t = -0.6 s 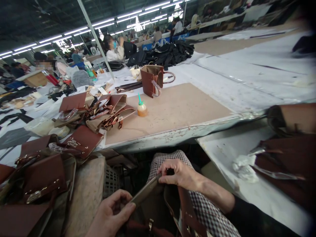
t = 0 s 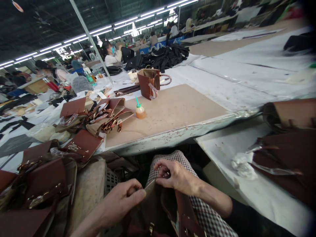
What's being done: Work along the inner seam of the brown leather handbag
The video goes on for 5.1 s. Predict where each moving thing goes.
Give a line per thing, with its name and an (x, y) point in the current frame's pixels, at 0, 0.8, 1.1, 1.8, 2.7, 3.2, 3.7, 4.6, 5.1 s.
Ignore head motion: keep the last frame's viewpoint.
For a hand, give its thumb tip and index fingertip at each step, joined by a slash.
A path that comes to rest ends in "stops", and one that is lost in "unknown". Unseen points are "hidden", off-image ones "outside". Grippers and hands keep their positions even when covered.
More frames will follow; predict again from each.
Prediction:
brown leather handbag with olive lining: (163, 212) (168, 225) (171, 229) (161, 210) (198, 220) (198, 217) (196, 210) (200, 216) (202, 225)
left hand: (147, 190)/(142, 197) (149, 215)/(139, 218) (151, 219)/(142, 220) (157, 208)/(162, 189) (183, 201)/(182, 191) (182, 196)/(175, 195) (181, 182)/(175, 186) (187, 181)/(189, 184) (187, 190)/(188, 197)
right hand: (159, 182)/(156, 175) (165, 198)/(158, 194) (160, 205)/(157, 204) (169, 216)/(162, 179) (234, 228)/(217, 192) (228, 217)/(222, 211) (218, 204)/(222, 211) (220, 203)/(215, 200) (229, 218)/(224, 231)

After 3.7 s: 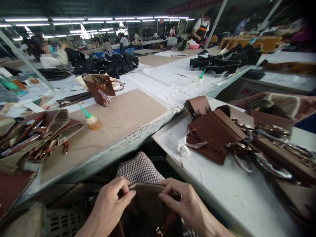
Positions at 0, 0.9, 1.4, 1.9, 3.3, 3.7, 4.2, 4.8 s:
brown leather handbag with olive lining: (146, 213) (149, 217) (149, 228) (147, 234) (155, 222) (155, 214) (155, 216) (159, 214)
left hand: (133, 190)/(126, 198) (138, 186)/(140, 188) (138, 196)/(138, 203) (132, 200)/(135, 205) (134, 217)/(140, 203) (138, 198)/(140, 190) (135, 196)/(135, 201) (134, 193)/(131, 198)
right hand: (162, 196)/(165, 200) (163, 193)/(161, 191) (166, 206)/(166, 220) (136, 212)/(150, 212) (159, 198)/(141, 194) (145, 193)/(138, 185) (144, 192)/(138, 185) (147, 192)/(141, 192)

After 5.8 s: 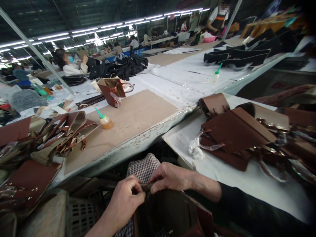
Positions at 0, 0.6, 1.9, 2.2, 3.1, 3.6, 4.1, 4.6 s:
brown leather handbag with olive lining: (168, 215) (166, 216) (164, 215) (165, 216) (152, 220) (148, 219) (153, 217) (150, 218)
left hand: (141, 193)/(141, 197) (140, 195)/(139, 200) (140, 190)/(138, 193) (141, 191)/(138, 192) (128, 208)/(132, 199) (130, 210)/(138, 199) (133, 204)/(139, 199) (132, 207)/(135, 198)
right hand: (153, 194)/(150, 191) (150, 191)/(149, 192) (151, 188)/(157, 195) (152, 189)/(158, 194) (136, 205)/(134, 199) (142, 198)/(141, 200) (151, 192)/(140, 191) (142, 194)/(140, 194)

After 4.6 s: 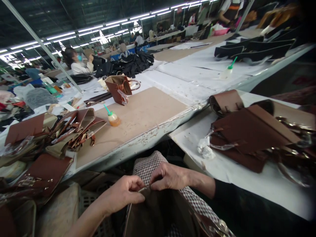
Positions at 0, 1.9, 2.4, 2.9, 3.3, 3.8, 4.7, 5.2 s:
brown leather handbag with olive lining: (163, 214) (165, 236) (162, 228) (159, 226) (165, 228) (169, 235) (153, 199) (151, 174)
right hand: (154, 190)/(151, 190) (149, 209)/(141, 207) (150, 198)/(140, 200) (152, 199)/(142, 193) (153, 198)/(147, 198) (163, 198)/(149, 202) (151, 164)/(148, 164) (172, 150)/(165, 152)

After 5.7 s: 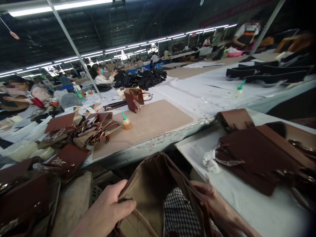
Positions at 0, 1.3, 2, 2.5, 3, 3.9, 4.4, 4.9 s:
brown leather handbag with olive lining: (158, 197) (148, 192) (153, 198) (153, 196) (152, 195) (156, 200) (158, 200) (156, 202)
left hand: (136, 201)/(140, 192) (127, 192)/(127, 189) (126, 201)/(130, 200) (129, 189)/(126, 193) (129, 194)/(132, 195) (132, 201)/(135, 199) (132, 201)/(134, 198) (131, 189)/(134, 191)
right hand: (191, 188)/(183, 184) (147, 175)/(150, 175) (150, 174)/(154, 176) (149, 173)/(152, 174) (150, 173)/(141, 166) (141, 189)/(137, 189) (143, 190)/(139, 190) (144, 190)/(137, 191)

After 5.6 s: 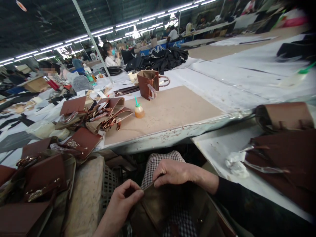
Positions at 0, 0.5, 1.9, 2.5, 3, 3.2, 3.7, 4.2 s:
brown leather handbag with olive lining: (173, 209) (171, 212) (174, 194) (172, 203) stops
left hand: (145, 191)/(141, 196) (143, 197)/(141, 200) (159, 178)/(159, 177) (161, 189)/(159, 184) (157, 187)/(157, 182) (157, 190)/(158, 182) (160, 186)/(162, 181) (162, 191)/(162, 185)
right hand: (155, 187)/(152, 189) (154, 187)/(151, 187) (168, 173)/(167, 167) (163, 180)/(166, 178) (165, 186)/(167, 186) (165, 178)/(168, 179) (166, 177)/(174, 179) (165, 173)/(173, 178)

